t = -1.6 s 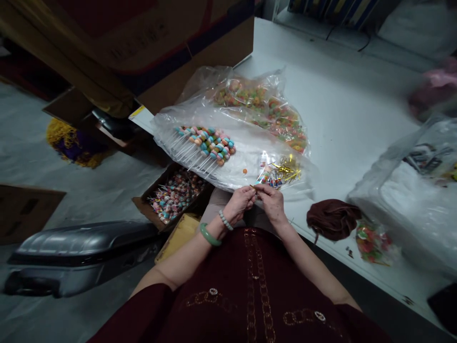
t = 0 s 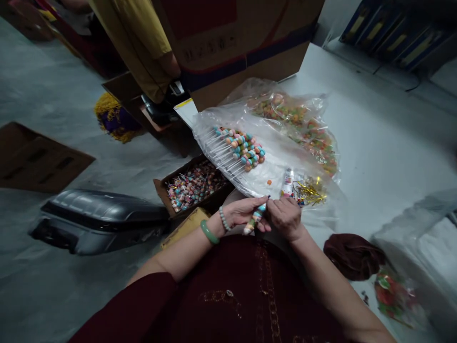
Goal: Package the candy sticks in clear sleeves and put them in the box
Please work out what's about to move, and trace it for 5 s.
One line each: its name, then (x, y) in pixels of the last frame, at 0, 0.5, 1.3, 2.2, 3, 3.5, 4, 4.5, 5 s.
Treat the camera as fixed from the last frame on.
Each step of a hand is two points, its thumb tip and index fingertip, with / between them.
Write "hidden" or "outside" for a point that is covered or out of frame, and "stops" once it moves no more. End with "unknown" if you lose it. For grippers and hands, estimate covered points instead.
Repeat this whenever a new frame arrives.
pastel marshmallow candy stick: (255, 218) (235, 202) hidden hidden hidden hidden hidden hidden hidden
pastel marshmallow candy stick: hidden hidden hidden (248, 159) (248, 159) (269, 197) (278, 197) (276, 194) (275, 193)
clear printed candy sleeve: hidden hidden (285, 188) (230, 182) (213, 179) (247, 177) (260, 178) (254, 183) (251, 181)
left hand: (269, 194)/(270, 211) (234, 204)/(234, 203) (285, 193)/(281, 194) (233, 177)/(232, 180) (217, 175)/(217, 181) (245, 171)/(246, 173) (257, 174)/(260, 176) (251, 178)/(253, 179) (249, 178)/(250, 178)
right hand: (267, 204)/(269, 209) (263, 202)/(262, 204) (286, 199)/(282, 199) (236, 175)/(240, 182) (242, 177)/(244, 183) (280, 219)/(274, 218) (295, 220)/(290, 211) (291, 217)/(286, 208) (291, 216)/(286, 206)

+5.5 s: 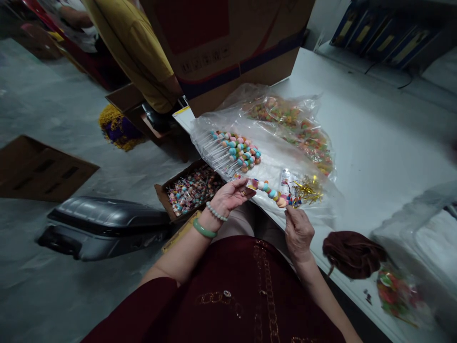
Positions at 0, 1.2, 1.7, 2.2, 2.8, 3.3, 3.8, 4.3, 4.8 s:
pastel marshmallow candy stick: (271, 192) (258, 200) (257, 189) (254, 189) (253, 190) (252, 185) (249, 186) stops
left hand: (247, 181)/(248, 180) (255, 183)/(254, 187) (254, 180)/(257, 186) (248, 176)/(251, 177) (252, 179)/(254, 184) (246, 171)/(248, 168) (249, 165)/(250, 173) (250, 168)/(251, 178) (243, 174)/(248, 179)
right hand: (288, 214)/(283, 205) (266, 217)/(265, 219) (268, 206)/(264, 206) (261, 204)/(261, 207) (260, 203)/(259, 204) (261, 201)/(259, 202) (258, 202)/(257, 204) (253, 202)/(255, 206) (262, 199)/(259, 203)

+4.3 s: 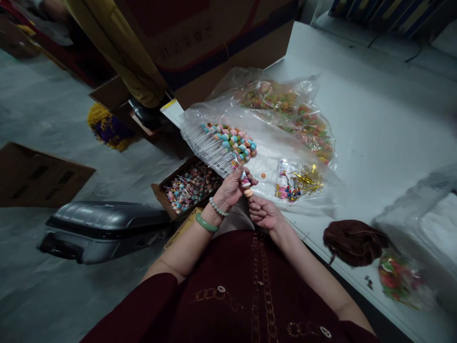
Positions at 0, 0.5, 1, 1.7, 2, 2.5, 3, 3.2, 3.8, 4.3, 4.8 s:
pastel marshmallow candy stick: (245, 183) (245, 183) (245, 184) (243, 183) (243, 182) (245, 182) (244, 183) (248, 181) (249, 180) (248, 181) (255, 183)
clear printed candy sleeve: (243, 177) (239, 179) (241, 179) (239, 179) (239, 178) (244, 180) (243, 181) (247, 179) (248, 178) (248, 181) (255, 183)
left hand: (244, 163)/(246, 173) (238, 168)/(243, 174) (242, 168)/(247, 176) (243, 169)/(247, 177) (248, 173)/(252, 181) (241, 163)/(245, 167) (242, 168)/(244, 172) (251, 172)/(250, 176) (258, 187)/(259, 186) (257, 185)/(263, 186) (263, 202)/(260, 210)
right hand: (250, 198)/(252, 202) (259, 193)/(256, 198) (252, 197)/(253, 199) (252, 194)/(252, 197) (254, 192)/(249, 191) (251, 192)/(252, 195) (253, 196)/(252, 201) (253, 192)/(250, 196) (257, 196)/(251, 190) (253, 194)/(250, 197) (260, 198)/(260, 196)

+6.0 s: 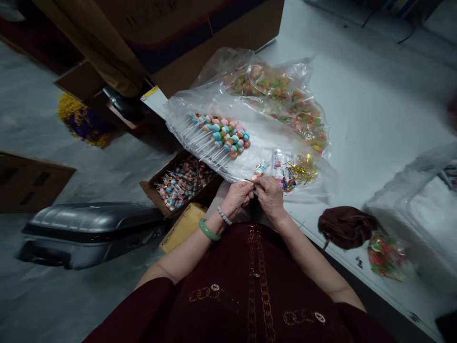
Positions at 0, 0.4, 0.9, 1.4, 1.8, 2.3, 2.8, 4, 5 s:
pastel marshmallow candy stick: (258, 171) (258, 170) (251, 228) (241, 198) (228, 197) hidden hidden hidden hidden
clear printed candy sleeve: (258, 171) (258, 170) (251, 228) (241, 198) (228, 197) hidden hidden hidden hidden
gold twist tie: (250, 181) (249, 182) (239, 209) (246, 179) hidden hidden hidden hidden hidden
clear printed candy sleeve: hidden hidden hidden hidden (275, 169) (274, 168) (265, 175) (191, 172) (226, 165)
left hand: (257, 183)/(251, 191) (254, 181)/(249, 190) (241, 210)/(236, 208) (240, 179)/(246, 196) (229, 202)/(230, 200) (218, 187)/(220, 184) (269, 171)/(267, 174) (205, 168)/(204, 173) (226, 160)/(226, 163)
right hand: (255, 184)/(250, 185) (253, 184)/(256, 182) (242, 211)/(242, 215) (243, 185)/(246, 189) (241, 192)/(242, 198) (278, 174)/(275, 176) (269, 181)/(268, 177) unknown

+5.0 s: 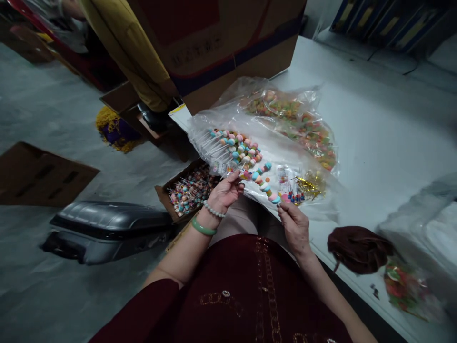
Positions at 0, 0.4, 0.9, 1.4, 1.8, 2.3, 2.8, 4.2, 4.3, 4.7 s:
clear printed candy sleeve: (241, 174) (240, 176) (233, 177) (243, 185) (246, 184) (246, 183) (236, 179) (241, 179) stops
pastel marshmallow candy stick: (265, 187) (260, 190) (254, 194) (256, 197) (254, 192) (251, 190) (246, 190) stops
left hand: (240, 171)/(240, 173) (242, 172)/(242, 173) (236, 172)/(234, 173) (247, 181)/(246, 181) (247, 178)/(247, 182) (250, 180)/(250, 183) (240, 165)/(242, 167) (245, 170)/(249, 181) (247, 171)/(250, 181) (237, 169)/(246, 177)
right hand: (279, 209)/(276, 208) (279, 214)/(272, 209) (270, 214)/(267, 214) (270, 212)/(270, 214) (265, 208)/(264, 210) (256, 204)/(257, 206) (255, 205)/(256, 207) (251, 205)/(253, 206) (251, 203)/(253, 205) (256, 203)/(252, 206)

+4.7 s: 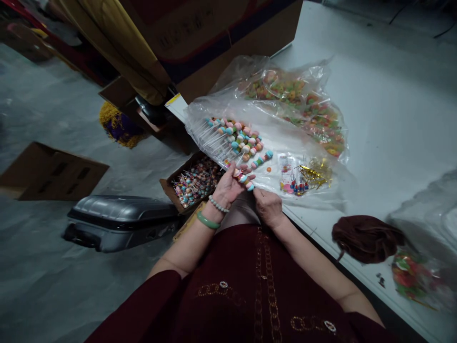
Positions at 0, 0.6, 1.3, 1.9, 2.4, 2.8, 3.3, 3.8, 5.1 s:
clear printed candy sleeve: (238, 173) (239, 170) (244, 176) (243, 171) (245, 173) (242, 173) (248, 174) (250, 175) (263, 181)
pastel marshmallow candy stick: (244, 180) (245, 178) (248, 181) (249, 178) (249, 179) (246, 180) (251, 179) (254, 181) (266, 187)
left hand: (236, 159)/(245, 167) (235, 158)/(246, 163) (241, 163)/(249, 164) (242, 159)/(242, 158) (249, 162)/(248, 168) (240, 159)/(242, 164) (254, 163)/(254, 167) (253, 162)/(256, 167) (263, 169)/(267, 170)
right hand: (256, 194)/(253, 197) (253, 196)/(255, 197) (256, 193)/(256, 196) (265, 191)/(260, 193) (263, 191)/(260, 193) (255, 194)/(255, 198) (258, 193)/(255, 195) (260, 190)/(260, 192) (265, 184)/(268, 188)

